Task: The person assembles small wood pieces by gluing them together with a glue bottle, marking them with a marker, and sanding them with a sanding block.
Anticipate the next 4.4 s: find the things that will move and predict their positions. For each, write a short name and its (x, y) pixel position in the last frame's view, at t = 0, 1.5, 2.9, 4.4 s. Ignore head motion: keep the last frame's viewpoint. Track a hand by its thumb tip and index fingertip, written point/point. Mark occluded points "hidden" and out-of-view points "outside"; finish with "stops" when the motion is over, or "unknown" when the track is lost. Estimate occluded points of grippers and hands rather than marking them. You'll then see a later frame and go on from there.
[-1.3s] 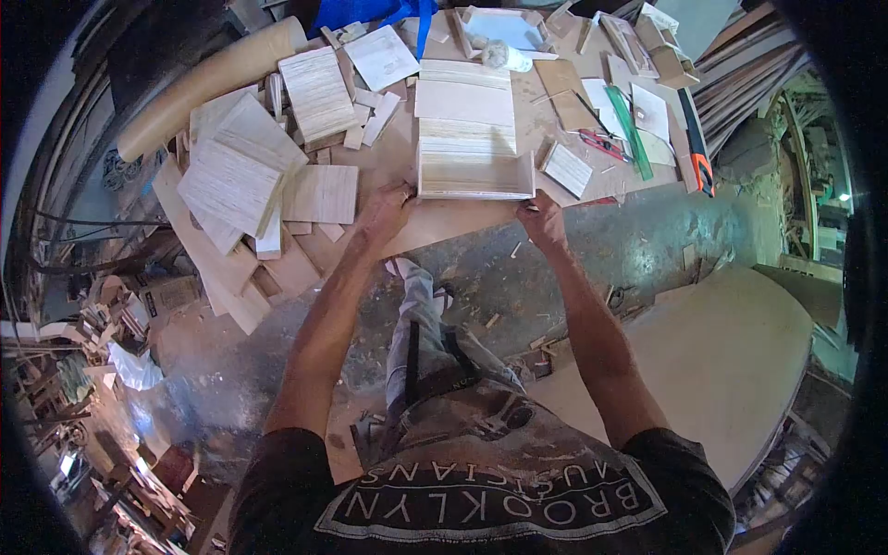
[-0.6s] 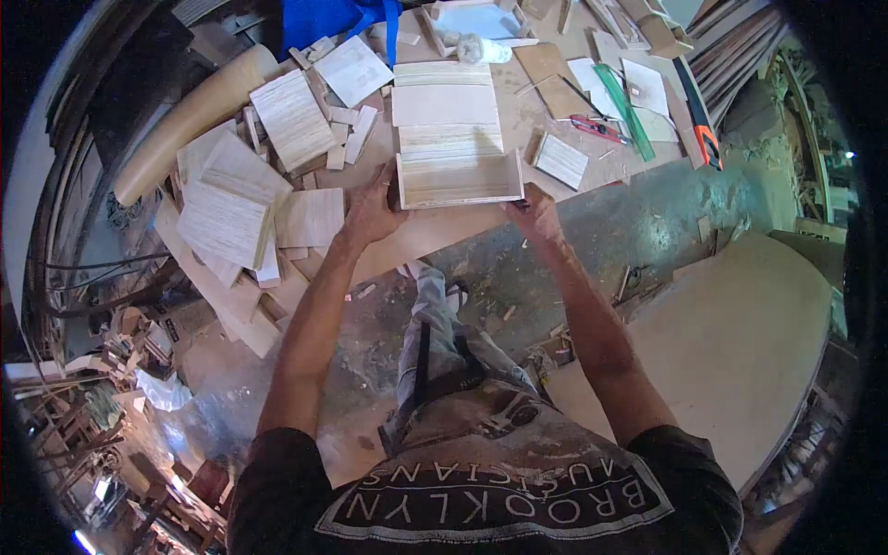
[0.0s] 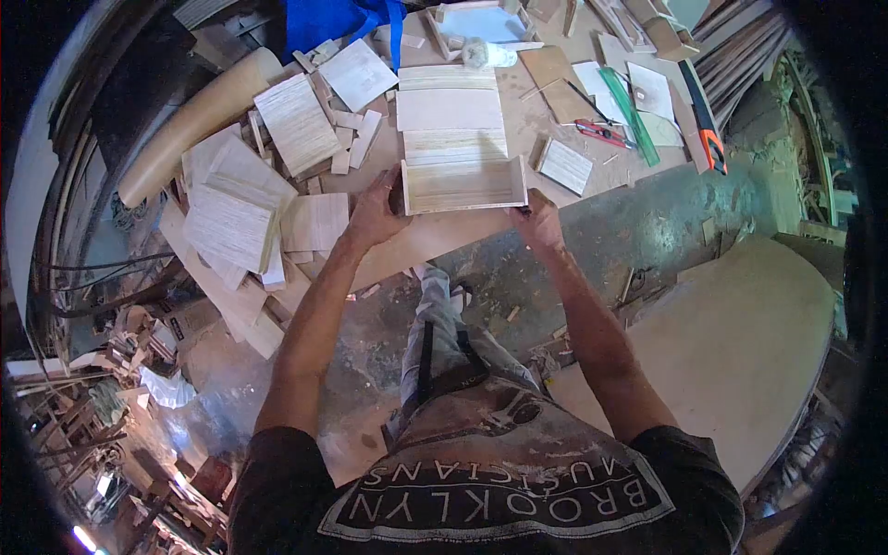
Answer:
left hand: (414, 214)/(401, 159) (389, 194)/(399, 194) (394, 170)/(385, 196) (399, 167)/(404, 189)
right hand: (510, 208)/(515, 198) (526, 183)/(522, 184) (526, 148)/(523, 161) (529, 169)/(515, 187)

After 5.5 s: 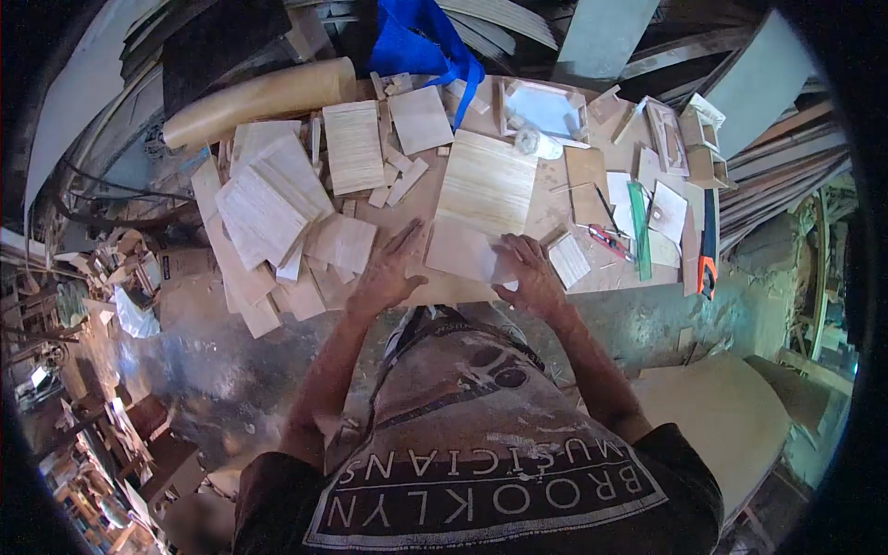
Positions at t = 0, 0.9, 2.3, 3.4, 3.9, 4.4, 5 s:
narrow rectangular plywood panel: (469, 251) (476, 257) (476, 257) (557, 204) stops
right hand: (500, 287)/(499, 247) (520, 297)/(533, 246) (506, 296)/(533, 267) (563, 236)/(590, 216) (596, 357)/(619, 309) (637, 319)/(639, 302) (677, 297)/(671, 286)

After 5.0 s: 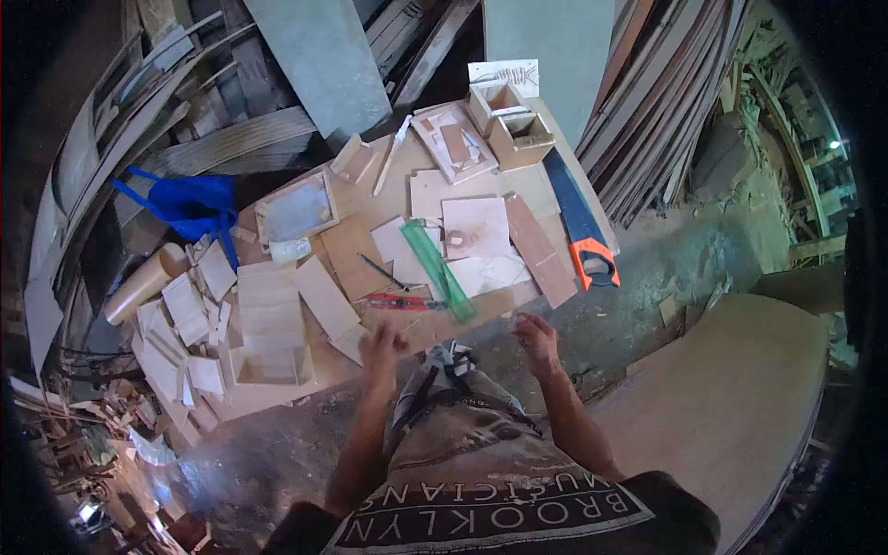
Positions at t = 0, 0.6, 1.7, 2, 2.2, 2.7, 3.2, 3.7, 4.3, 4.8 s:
wide plywood panel with handwritten marks: (444, 194) (442, 195) (331, 311) (263, 356) (264, 358) stops
square plywood piece with a brown spot: (475, 228) (480, 225) (519, 228) stops
left hand: (391, 324)/(396, 329) (416, 198)/(399, 199) (275, 337)/(275, 318) (237, 388)/(224, 367) (238, 388)/(224, 367) (238, 386)/(227, 368) (237, 389)/(228, 371) (239, 389)/(230, 373) stops
right hand: (524, 321)/(519, 308) (491, 231)/(493, 192) (378, 318)/(371, 292) (291, 368)/(295, 342) (287, 368)/(299, 353) (283, 364)/(290, 352) (293, 362)/(295, 347) (301, 360)/(305, 346) (297, 364)/(299, 348) (291, 368)/(296, 349)

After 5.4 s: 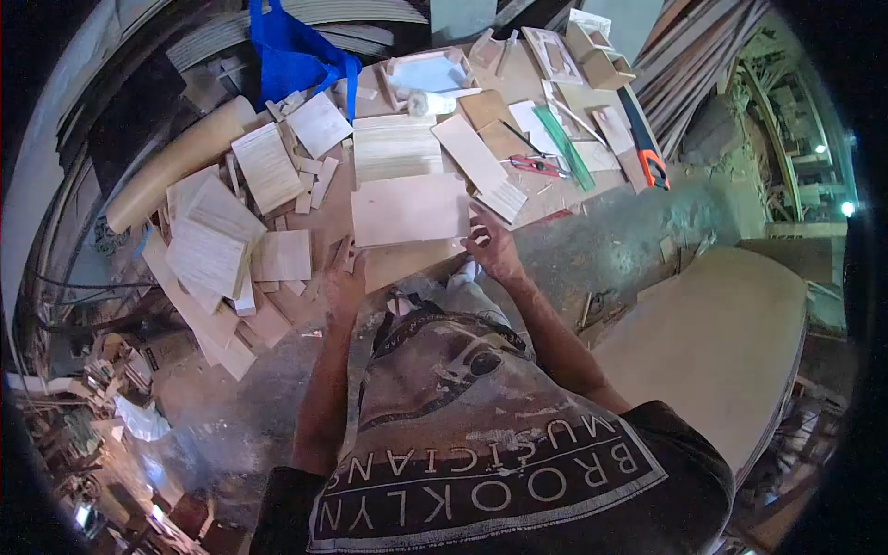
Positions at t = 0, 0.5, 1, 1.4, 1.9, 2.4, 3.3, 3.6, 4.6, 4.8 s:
wide plywood panel with handwritten marks: (409, 210) (421, 209) (414, 209) (416, 210) (421, 208) (423, 207) (377, 221) stops
left hand: (363, 255)/(352, 237) (361, 249)/(356, 230) (350, 243)/(342, 238) (349, 243)/(344, 238) (351, 243)/(344, 237) (362, 241)/(347, 224) (364, 255)/(350, 239) (365, 253)/(352, 239) (364, 247)/(354, 237) (362, 241)/(353, 232)
right hand: (465, 241)/(470, 207) (470, 237)/(475, 210) (457, 246)/(463, 222) (458, 243)/(465, 225) (445, 230)/(464, 202) (464, 222)/(468, 202) (415, 242)/(385, 189) (414, 244)/(384, 195) stops

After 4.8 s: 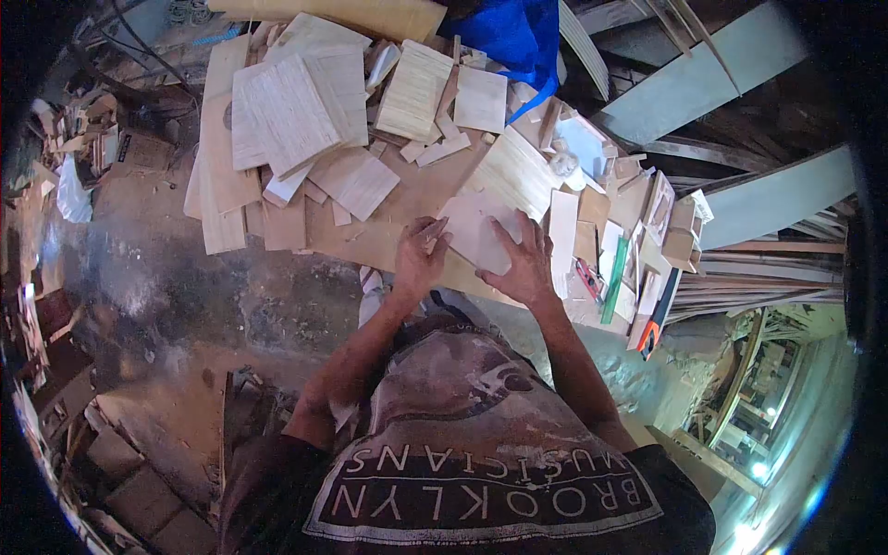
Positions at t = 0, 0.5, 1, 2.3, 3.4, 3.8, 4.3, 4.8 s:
narrow rectangular plywood panel: (563, 230) (562, 225) (588, 225) (449, 201) stops
left hand: (449, 238)/(445, 222) (457, 238)/(451, 212) (441, 237)/(425, 214) (451, 247)/(449, 216) stops
right hand: (484, 274)/(494, 221) (546, 229)/(568, 214) (573, 258)/(599, 225) (515, 282)/(516, 269) (485, 274)/(502, 222) (492, 274)/(505, 224) (491, 275)/(500, 222) (488, 274)/(497, 222)

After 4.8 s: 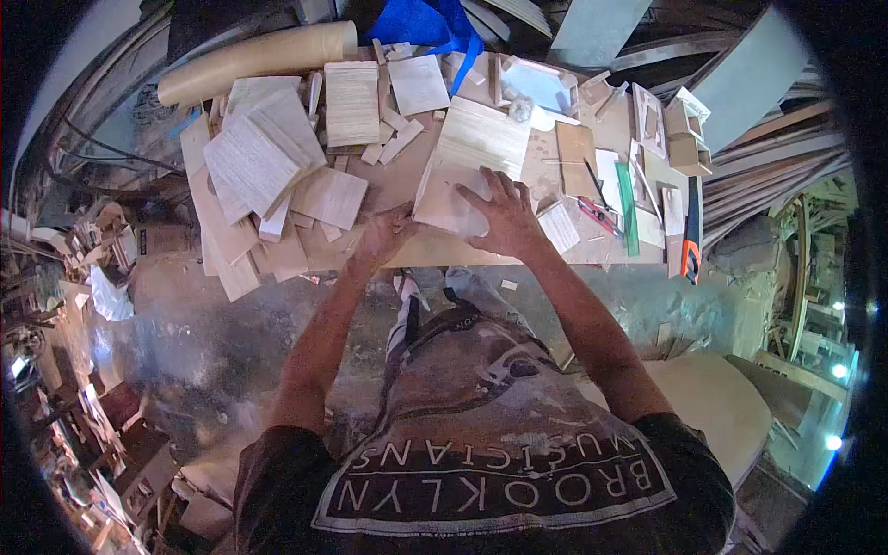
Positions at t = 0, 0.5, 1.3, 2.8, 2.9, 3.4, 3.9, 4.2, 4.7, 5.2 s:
narrow rectangular plywood panel: (423, 185) (423, 184) (422, 186) (416, 192) (416, 194) (417, 193) (370, 191) stops
wide plywood panel with handwritten marks: (469, 205) (469, 207) (468, 208) (476, 209) (476, 209) (475, 210) (540, 225) (557, 297) (523, 280) (542, 266)
sanding block: (559, 226) (559, 226) (559, 226) (559, 226) (559, 226) (559, 226) (559, 226) (559, 226) (564, 225) (573, 321)
left hand: (422, 229)/(417, 202) (420, 227)/(417, 203) (417, 227)/(415, 206) (412, 234)/(409, 220) (410, 232)/(407, 219) (411, 224)/(414, 206) (371, 231)/(369, 221) (546, 275)/(543, 263) (562, 255)/(559, 240) (576, 251)/(593, 239)
right hand: (475, 239)/(462, 186) (474, 240)/(461, 187) (477, 244)/(461, 187) (518, 320)/(519, 312) (523, 315)/(525, 307) (501, 254)/(519, 195) (551, 276)/(571, 214) (605, 333)/(563, 303) (551, 251)/(567, 225) (588, 328)/(578, 317)

